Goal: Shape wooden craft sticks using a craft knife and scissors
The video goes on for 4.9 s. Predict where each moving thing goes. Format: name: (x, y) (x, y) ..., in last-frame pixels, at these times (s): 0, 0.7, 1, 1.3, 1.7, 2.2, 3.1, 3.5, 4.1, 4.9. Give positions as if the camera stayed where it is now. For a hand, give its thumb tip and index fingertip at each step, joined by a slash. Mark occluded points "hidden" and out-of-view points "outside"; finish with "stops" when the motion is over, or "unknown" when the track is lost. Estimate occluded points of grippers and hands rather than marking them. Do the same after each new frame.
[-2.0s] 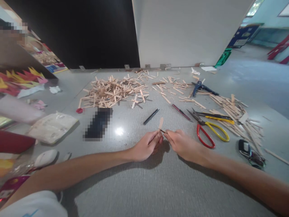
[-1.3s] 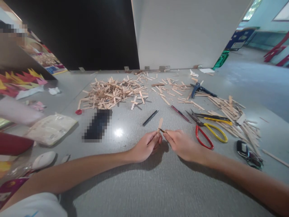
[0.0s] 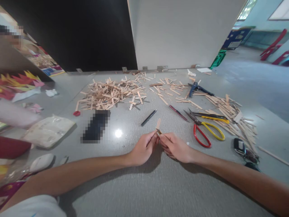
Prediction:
wooden craft stick: (158, 126) (159, 125) (157, 125) (157, 126) (157, 126) (158, 126) (160, 128) (159, 127) (161, 128) (162, 131)
slim yellow craft knife: (160, 133) (161, 132) (161, 134) (161, 133) (160, 135) (161, 134) (163, 137) (163, 133) (166, 132) (167, 135)
right hand: (155, 133)/(165, 145) (157, 133)/(165, 145) (158, 135)/(167, 149) (157, 135)/(168, 148) (157, 136)/(168, 150) (157, 135)/(167, 150) (160, 139)/(163, 146) (163, 136)/(165, 146) (168, 135)/(174, 146) (169, 138)/(173, 149)

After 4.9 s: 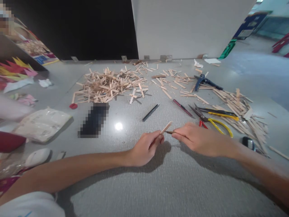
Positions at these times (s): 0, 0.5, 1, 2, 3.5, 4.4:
wooden craft stick: (165, 128) (161, 124) (168, 131) (160, 124) stops
slim yellow craft knife: (170, 133) (166, 130) (172, 136) (164, 132) (172, 131) (156, 113)
left hand: (163, 135)/(159, 146) (162, 132)/(157, 144) (158, 145)/(160, 148) (164, 131)/(157, 145) (159, 130)/(160, 139) (162, 141)/(161, 122)
right hand: (173, 135)/(176, 147) (169, 134)/(176, 146) (174, 139)/(178, 151) (164, 136)/(165, 145) (170, 132)/(172, 137) (163, 132)/(165, 125)

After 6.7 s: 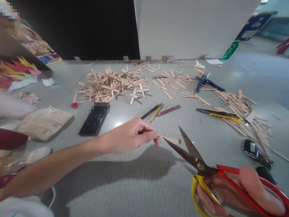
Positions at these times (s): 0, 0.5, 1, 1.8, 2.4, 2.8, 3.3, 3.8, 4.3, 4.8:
wooden craft stick: (167, 139) (165, 138) (163, 143) (164, 150) (161, 149) (159, 153) (160, 144) (159, 150) (158, 157) (157, 157)
red and yellow scissors: hidden hidden (198, 165) (201, 171) (194, 170) (190, 172) (191, 164) (190, 170) (187, 175) (185, 175)
left hand: (162, 136)/(157, 151) (158, 135)/(154, 149) (158, 141)/(150, 154) (163, 145)/(151, 159) (158, 144)/(148, 156) (155, 146)/(147, 161) (157, 138)/(147, 151) (155, 144)/(145, 158) (155, 149)/(144, 162) (156, 148)/(143, 160)

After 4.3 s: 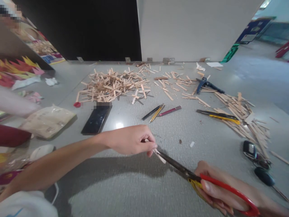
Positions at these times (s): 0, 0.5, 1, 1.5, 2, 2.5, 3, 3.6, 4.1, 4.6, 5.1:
wooden craft stick: (159, 156) (158, 156) (160, 132) (162, 131) (161, 130) (162, 133) (162, 135) (161, 135) (161, 133) (161, 133) (160, 135)
red and yellow scissors: (187, 174) (185, 174) (188, 165) (191, 164) (192, 164) (191, 164) (188, 166) stops
left hand: (156, 148)/(145, 161) (157, 147)/(145, 159) (173, 149)/(164, 118) (177, 147)/(167, 122) (176, 144)/(165, 123) (176, 148)/(167, 127) (170, 149)/(169, 127) (167, 147)/(169, 128) (173, 149)/(168, 125) (171, 147)/(165, 125) (174, 146)/(165, 128)
right hand: (198, 181)/(206, 194) (191, 184)/(209, 192) (192, 169)/(206, 194) (214, 174)/(203, 194) (216, 170)/(207, 197) (213, 168)/(206, 198) (197, 173)/(200, 190) (190, 174)/(205, 191) (203, 176)/(200, 193) (206, 175)/(202, 195) (203, 174)/(200, 194)

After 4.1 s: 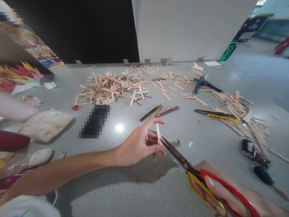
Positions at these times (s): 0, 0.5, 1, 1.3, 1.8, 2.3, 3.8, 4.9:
red and yellow scissors: (186, 165) (187, 166) (185, 167) (184, 167) (183, 165) hidden (180, 163) (189, 158)
left hand: (170, 149)/(165, 126) (168, 147)/(162, 126) (170, 147)/(162, 129) (167, 147)/(163, 129) (165, 143)/(163, 123) (167, 138)/(163, 134) (164, 144)/(165, 136) (168, 140)/(167, 131)
right hand: (200, 176)/(199, 193) (203, 176)/(201, 196) (200, 174)/(199, 195) (196, 168)/(201, 202) (186, 170)/(200, 195) unknown

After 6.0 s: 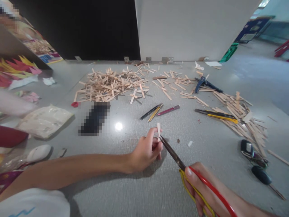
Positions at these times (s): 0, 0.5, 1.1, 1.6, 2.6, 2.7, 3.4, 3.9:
red and yellow scissors: (179, 163) (179, 162) (186, 155) (185, 159) (180, 164) (180, 164) (183, 167) (185, 164)
right hand: (185, 165)/(189, 187) (180, 162)/(190, 189) (193, 157)/(196, 184) (192, 159)/(197, 190) (190, 168)/(191, 190) (190, 172)/(190, 186) (186, 178)/(188, 183) (188, 172)/(206, 189)

